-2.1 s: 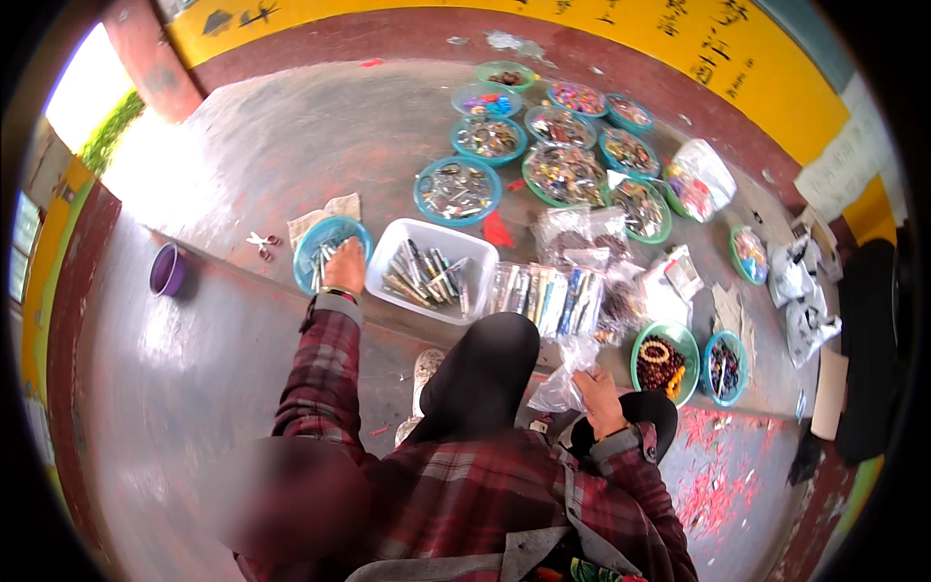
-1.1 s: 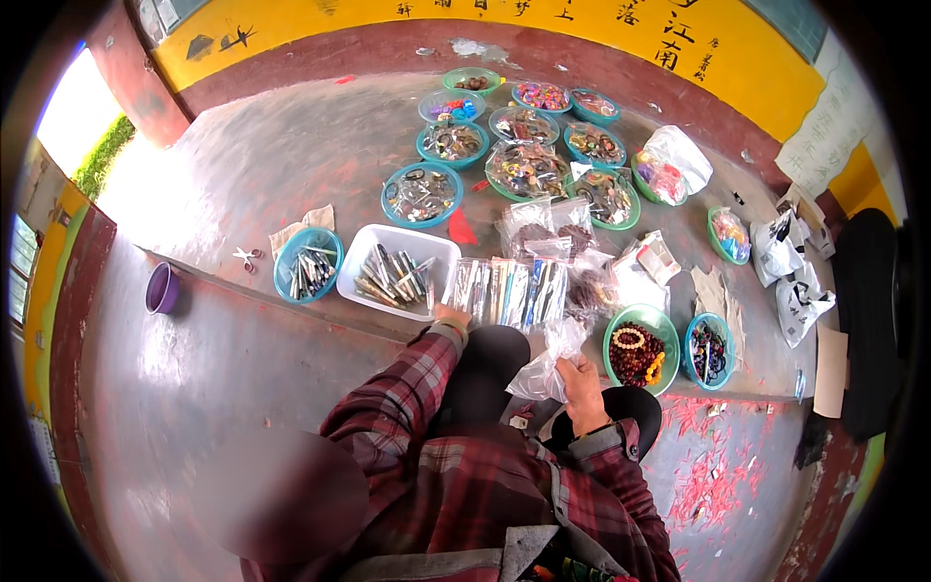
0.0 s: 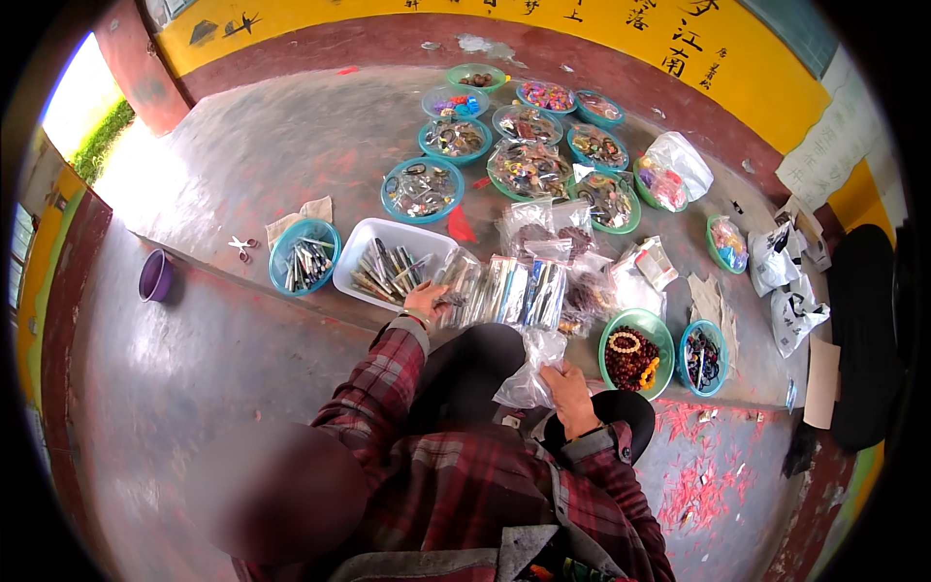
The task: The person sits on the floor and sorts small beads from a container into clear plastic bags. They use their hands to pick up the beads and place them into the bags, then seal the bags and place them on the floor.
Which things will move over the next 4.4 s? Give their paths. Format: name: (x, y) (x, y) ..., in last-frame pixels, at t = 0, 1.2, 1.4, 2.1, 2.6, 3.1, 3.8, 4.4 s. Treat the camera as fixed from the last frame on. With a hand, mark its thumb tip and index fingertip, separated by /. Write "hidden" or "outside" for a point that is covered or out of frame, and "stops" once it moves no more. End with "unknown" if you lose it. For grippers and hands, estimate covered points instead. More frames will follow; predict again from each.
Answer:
crumpled clear plastic bags: (531, 372) (522, 373) (520, 373) (518, 373) (517, 374) (515, 376) (543, 387) (501, 413)
clear plastic pen bag: (458, 284) (404, 274) (406, 268) (396, 254) (380, 241) (367, 216) (525, 341) (499, 408)
left hand: (440, 288)/(434, 277) (381, 282)/(382, 283) (379, 268)/(380, 266) (358, 233)/(357, 234) (357, 226)/(359, 222) (356, 193)/(358, 189) (524, 311)/(525, 316) (447, 296)/(449, 301)
right hand: (542, 366)/(536, 364) (533, 369)/(526, 366) (531, 371)/(526, 368) (528, 374)/(525, 373) (528, 373)/(524, 371) (527, 373)/(523, 369) (546, 370)/(550, 342) (518, 417)/(507, 403)

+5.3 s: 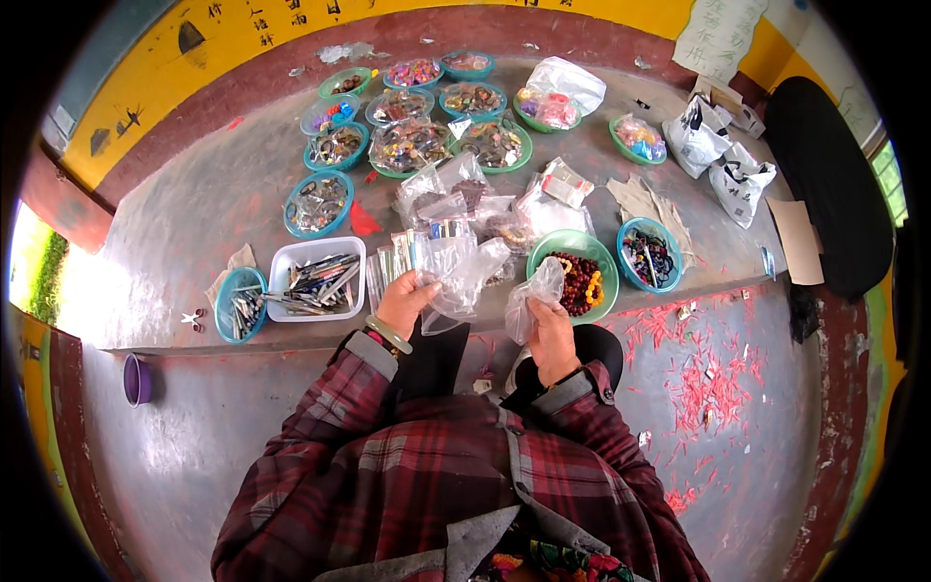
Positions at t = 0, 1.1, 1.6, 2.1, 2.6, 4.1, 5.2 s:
crumpled clear plastic bags: (535, 297) (511, 307) (533, 312) (500, 312) (542, 299) (490, 306) (449, 283)
clear plastic pen bag: (464, 276) (456, 305) (444, 300) (460, 325) (439, 291) (440, 289) (435, 276)
left hand: (436, 286)/(441, 278) (419, 317)/(428, 306) (422, 303)/(432, 305) (464, 320)/(466, 318) (418, 287)/(428, 287) (423, 289)/(424, 277) (417, 291)/(415, 286)
right hand: (534, 297)/(528, 291) (508, 310)/(507, 296) (524, 317)/(515, 300) (504, 310)/(496, 300) (532, 301)/(525, 286) (495, 305)/(496, 307) (474, 330)/(474, 312)

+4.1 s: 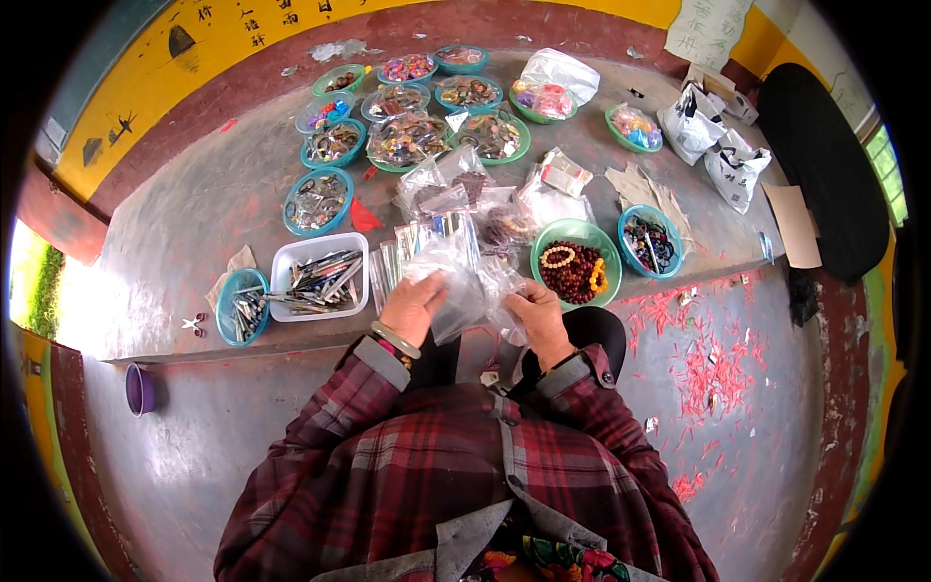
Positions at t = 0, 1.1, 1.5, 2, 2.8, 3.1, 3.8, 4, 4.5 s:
crumpled clear plastic bags: (498, 295) (456, 275) (432, 272) (469, 281) (472, 279) (497, 295) (474, 291) stops
clear plastic pen bag: (448, 281) (441, 268) (424, 268) (465, 277) (466, 276) (451, 276) (468, 285) stops
left hand: (431, 281)/(431, 270) (423, 284)/(421, 279) (408, 275)/(403, 262) (419, 263)/(444, 254) (456, 294)/(457, 290) (432, 279)/(435, 276) (438, 281)/(441, 275) (448, 287)/(454, 281) (447, 287)/(456, 284)
right hand: (504, 295)/(504, 296) (484, 320)/(484, 302) (512, 295)/(509, 294) (513, 289)/(501, 284) (499, 305)/(499, 293) (535, 281)/(534, 280) (526, 287)/(522, 286) (511, 295)/(502, 288) (507, 299)/(501, 298)

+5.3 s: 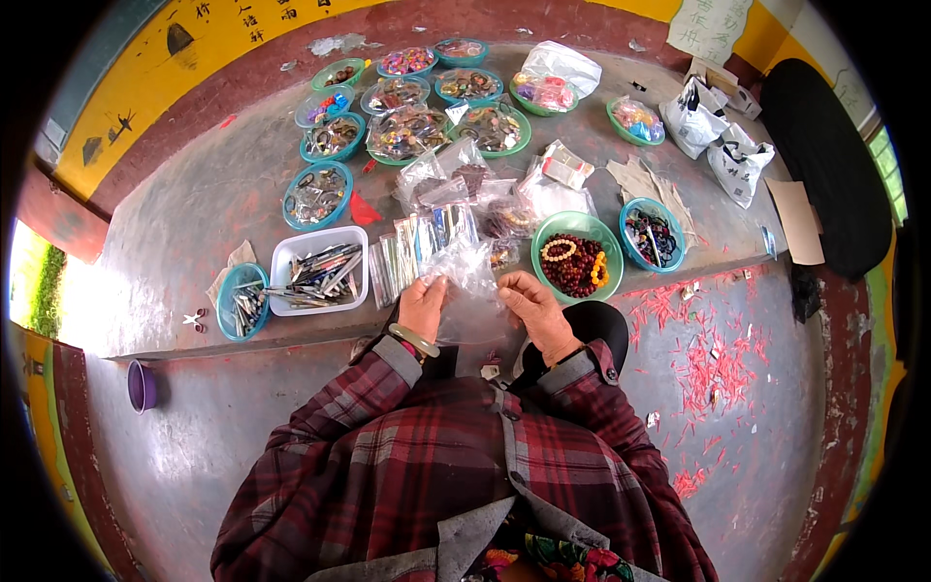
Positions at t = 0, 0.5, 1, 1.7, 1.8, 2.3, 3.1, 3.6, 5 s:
crumpled clear plastic bags: (468, 288) (474, 278) (481, 277) (470, 279) (481, 288) (484, 293) (464, 304) (479, 318) (511, 311)
clear plastic pen bag: (465, 284) (471, 275) (478, 276) (467, 276) (478, 285) (481, 290) (461, 303) (476, 317) (508, 310)
left hand: (441, 279)/(448, 279) (455, 279)/(462, 274) (470, 284)/(468, 279) (449, 275)/(452, 271) (451, 275)/(458, 275) (463, 291)/(479, 283) (476, 321)/(479, 309) (459, 329)/(453, 319) (461, 302)/(465, 296)
right hand: (501, 294)/(500, 290) (491, 294)/(485, 286) (482, 307)/(484, 300) (503, 283)/(498, 284) (519, 279)/(514, 278) (514, 286)/(507, 282) (497, 322)/(481, 289) (508, 307)/(503, 298) (553, 304)/(561, 315)

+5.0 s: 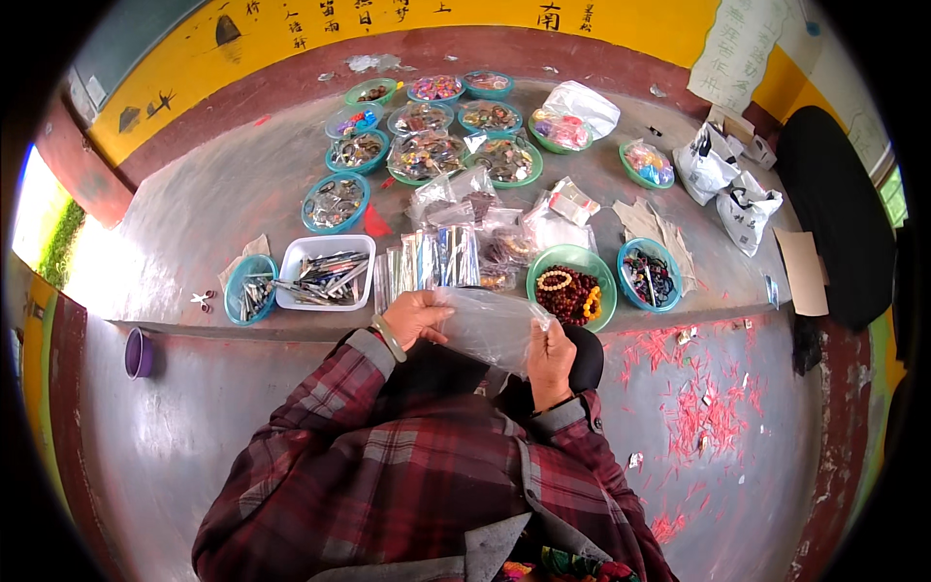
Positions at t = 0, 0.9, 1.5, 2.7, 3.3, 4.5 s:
crumpled clear plastic bags: (492, 326) (558, 218) stops
clear plastic pen bag: (489, 324) (556, 217) stops
clear plastic pen bag: (458, 256) (458, 256) (458, 256) (458, 256) (462, 249) (337, 279)
left hand: (446, 312)/(451, 308) (451, 335)/(456, 337) (448, 327)/(454, 330) (455, 278)/(433, 276) (473, 276)/(444, 272) (334, 295)/(336, 294)
right hand: (531, 322)/(539, 335) (589, 224)/(585, 230) (590, 213)/(601, 203) (469, 334)/(469, 334) (463, 336)/(467, 337) (470, 344)/(473, 345)

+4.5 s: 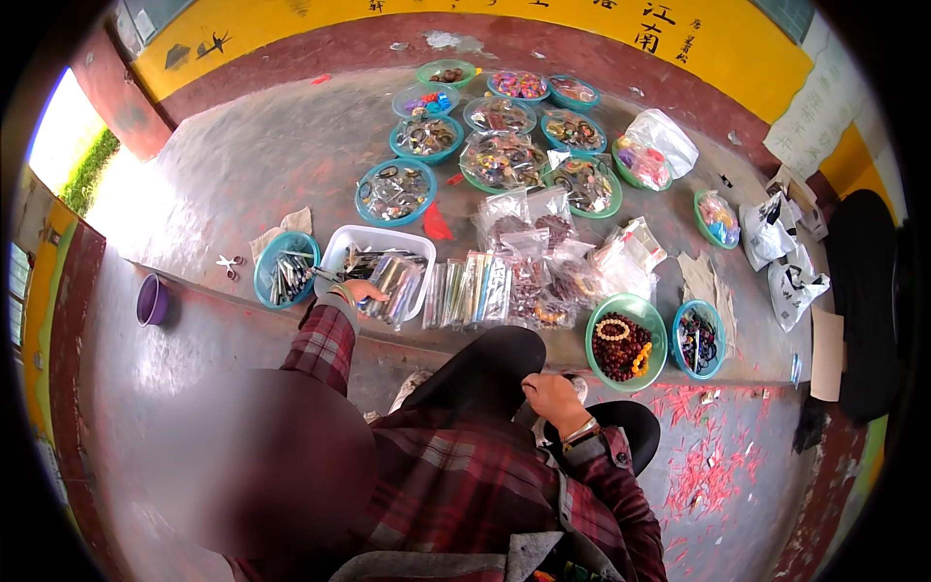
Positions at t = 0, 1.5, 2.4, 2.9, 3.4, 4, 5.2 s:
clear plastic pen bag: (394, 285) (378, 273) (325, 222) (496, 310) (548, 373) (566, 376) (576, 381)
left hand: (384, 295)/(385, 293) (342, 250)/(342, 254) (310, 218)/(313, 205) (449, 266)/(472, 243) (521, 317)/(539, 311) (529, 355)/(532, 360) (491, 306)/(472, 300)
right hand: (525, 386)/(527, 387) (521, 395)/(523, 395) (522, 397)/(524, 396) (557, 357)/(556, 329) (572, 350)/(562, 354) (596, 344)/(585, 347) (610, 337)/(606, 348)

